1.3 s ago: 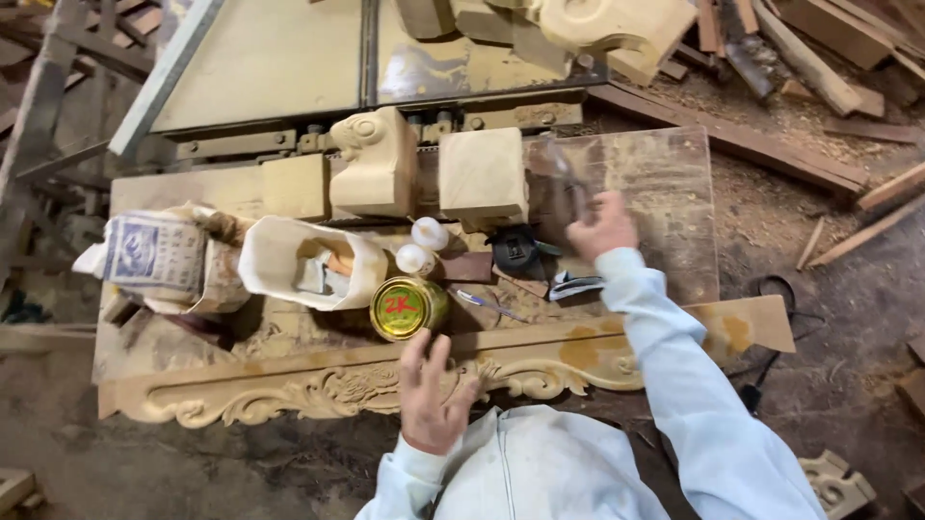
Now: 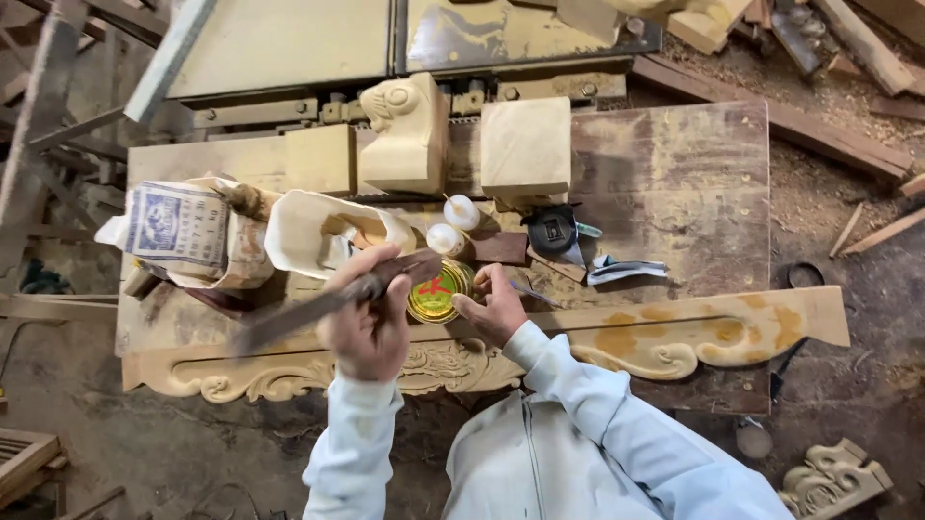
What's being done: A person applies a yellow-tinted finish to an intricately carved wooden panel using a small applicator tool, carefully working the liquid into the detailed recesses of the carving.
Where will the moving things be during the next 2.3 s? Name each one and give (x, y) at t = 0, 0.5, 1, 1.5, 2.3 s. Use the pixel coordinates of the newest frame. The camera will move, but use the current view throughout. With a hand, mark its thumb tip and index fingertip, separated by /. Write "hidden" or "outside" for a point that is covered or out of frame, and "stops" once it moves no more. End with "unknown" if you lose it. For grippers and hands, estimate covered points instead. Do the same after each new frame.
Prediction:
wooden-handled metal blade tool: (344, 299) (323, 374) (412, 347) (331, 327) (365, 295)
left hand: (407, 270)/(386, 251) (394, 328)/(378, 303) (448, 324)/(434, 314) (324, 312)/(326, 328) (257, 374)/(258, 388)
right hand: (457, 298)/(478, 282) (456, 281)/(477, 265) (452, 279)/(474, 264) (602, 332)/(610, 318) (627, 391)/(639, 396)

